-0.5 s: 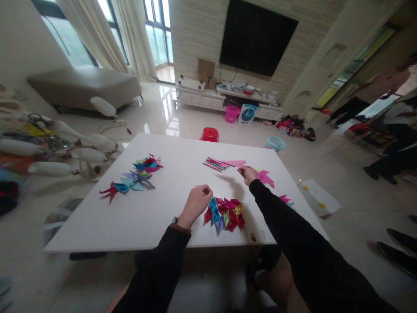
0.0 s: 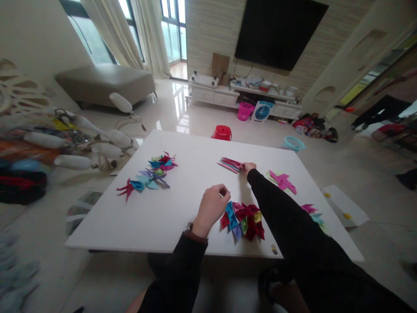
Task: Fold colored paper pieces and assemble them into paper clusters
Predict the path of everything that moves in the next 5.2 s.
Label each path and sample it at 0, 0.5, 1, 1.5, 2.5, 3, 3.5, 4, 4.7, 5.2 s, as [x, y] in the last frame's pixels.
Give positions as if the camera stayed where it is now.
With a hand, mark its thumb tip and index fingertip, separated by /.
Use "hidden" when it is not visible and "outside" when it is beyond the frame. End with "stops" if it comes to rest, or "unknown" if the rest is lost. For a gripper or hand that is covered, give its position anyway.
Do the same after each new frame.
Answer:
pink paper airplane: [244, 165] [236, 164] stops
purple paper airplane: [162, 183] [162, 183] [162, 183] [178, 178] [269, 191] [276, 194] [275, 190] [274, 191] stops
left hand: [227, 193]/[229, 198] [228, 195]/[230, 199] [221, 186]/[223, 190] [216, 183]/[218, 187] [265, 204]/[262, 198] [268, 212]/[265, 205] [276, 215]/[268, 206] [272, 213]/[266, 205] stops

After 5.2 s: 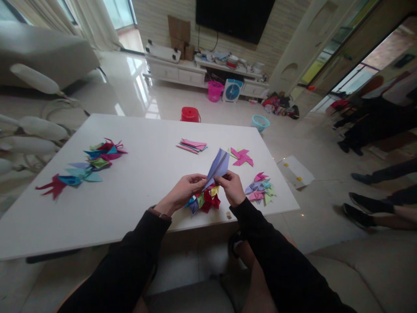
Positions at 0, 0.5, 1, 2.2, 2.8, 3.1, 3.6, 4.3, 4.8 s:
purple paper airplane: [218, 166] [211, 163] [213, 164] [220, 168] [214, 174] [211, 169] [191, 156] [186, 155] [205, 136]
left hand: [209, 181]/[209, 180] [207, 179]/[203, 178] [209, 183]/[204, 178] [211, 188]/[211, 182] [196, 186]/[199, 181] [186, 184]/[189, 180] [164, 174]/[167, 168] [158, 170]/[158, 167] [163, 171]/[165, 168]
right hand: [214, 177]/[216, 177] [215, 177]/[217, 176] [215, 177]/[216, 176] [222, 170]/[222, 173] [219, 174]/[220, 171] [213, 168]/[215, 166] [191, 142]/[195, 142] [181, 150]/[187, 149] [204, 128]/[206, 130]

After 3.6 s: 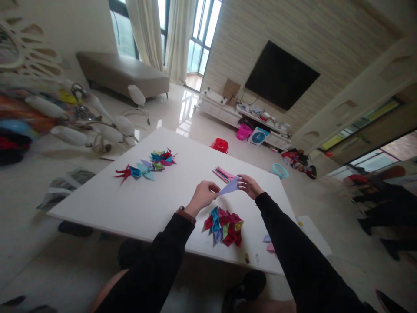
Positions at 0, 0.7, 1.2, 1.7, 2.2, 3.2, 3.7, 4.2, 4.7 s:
purple paper airplane: [230, 186] [228, 184] [238, 171] [230, 176] stops
light teal paper crane: [145, 170] [145, 170] [145, 170] [145, 170] [145, 170] [205, 194] [245, 210] [250, 216] [246, 219]
left hand: [218, 196]/[221, 193] [215, 192]/[217, 189] [218, 194]/[220, 192] [216, 195]/[220, 192] [208, 186]/[213, 182] [208, 186]/[212, 183] [245, 217]/[246, 203] [252, 224]/[251, 221] [247, 225]/[246, 225]
right hand: [240, 177]/[239, 177] [234, 181]/[234, 181] [244, 166]/[243, 168] [235, 173]/[237, 172] [173, 174]/[171, 170] unknown

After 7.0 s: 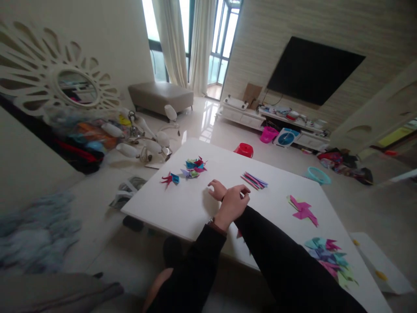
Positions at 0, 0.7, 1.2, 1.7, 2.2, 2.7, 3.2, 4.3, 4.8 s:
small green folded paper: [194, 174] [197, 174] [267, 211] [291, 219] [291, 225] [288, 222] [289, 224] [327, 229] [276, 216]
left hand: [245, 195]/[250, 193] [237, 188]/[242, 187] [250, 199]/[254, 199] [283, 217]/[280, 211] [299, 228]/[293, 225] [292, 224]/[284, 219] [294, 229]/[287, 223] [270, 203]/[269, 199] [260, 200]/[261, 197]

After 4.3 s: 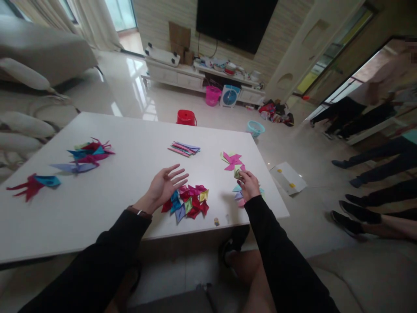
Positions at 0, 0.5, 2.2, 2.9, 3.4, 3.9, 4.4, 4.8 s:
small green folded paper: [238, 174] [201, 177] [186, 184] hidden hidden hidden hidden hidden
lavender paper crane: [74, 168] [74, 168] [79, 168] [201, 189] stops
left hand: [176, 169]/[181, 165] [162, 169]/[170, 165] [91, 169]/[87, 168] [195, 191]/[197, 190] [199, 191]/[199, 189] stops
right hand: [239, 171]/[242, 173] [203, 177]/[202, 178] [205, 178]/[203, 178] [203, 187]/[204, 187] [203, 184]/[204, 186] [203, 186]/[199, 184] [209, 185]/[200, 182] [204, 186]/[201, 184]

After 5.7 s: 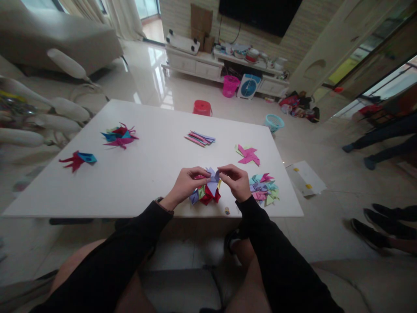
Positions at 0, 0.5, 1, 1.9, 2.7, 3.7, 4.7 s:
lavender paper crane: [213, 180] [213, 181] [213, 181] [217, 179] [284, 166] [281, 195] hidden
left hand: [212, 180]/[211, 177] [213, 181]/[212, 178] [212, 181]/[211, 179] [216, 184]/[213, 174] [220, 185]/[217, 176] [212, 183]/[211, 178] [165, 160]/[169, 157]
right hand: [219, 174]/[217, 171] [218, 175]/[217, 177] [221, 174]/[219, 169] [217, 181]/[218, 180] [280, 168]/[281, 167] [283, 197]/[284, 194] [173, 152]/[170, 150]

